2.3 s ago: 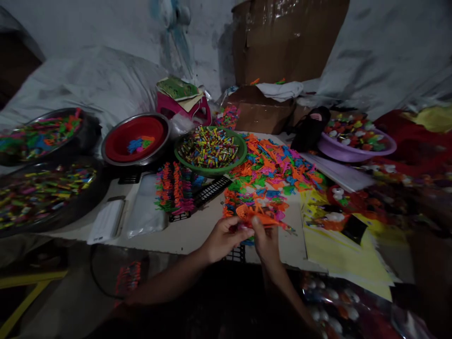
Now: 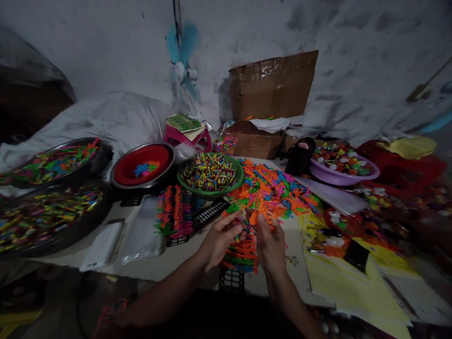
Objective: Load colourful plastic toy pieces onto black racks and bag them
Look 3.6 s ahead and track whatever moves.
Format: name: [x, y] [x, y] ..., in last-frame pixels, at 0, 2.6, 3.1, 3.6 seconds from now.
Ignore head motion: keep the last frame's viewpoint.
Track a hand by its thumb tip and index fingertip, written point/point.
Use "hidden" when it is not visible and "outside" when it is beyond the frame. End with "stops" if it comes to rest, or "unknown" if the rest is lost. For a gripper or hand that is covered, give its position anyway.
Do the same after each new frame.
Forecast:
black fabric bag with striped patch: [299, 156] [297, 154] [306, 139] [344, 202]
right hand: [261, 216]/[255, 216] [308, 147]/[307, 149] [327, 123]/[329, 125] [400, 173]/[403, 179]

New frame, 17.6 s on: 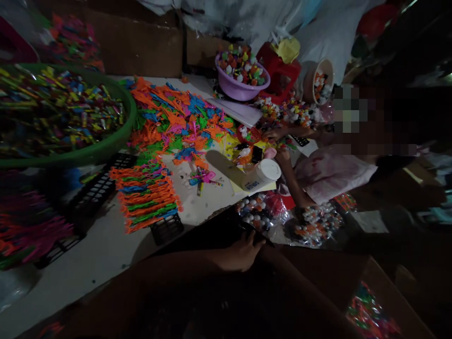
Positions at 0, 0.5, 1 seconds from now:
small round orange object: hidden [238, 194] [218, 179]
left hand: [251, 256]/[263, 239] [252, 257]/[258, 241] [248, 239]/[252, 234]
right hand: [255, 245]/[257, 248] [239, 198]/[245, 187] [249, 175]/[256, 166]

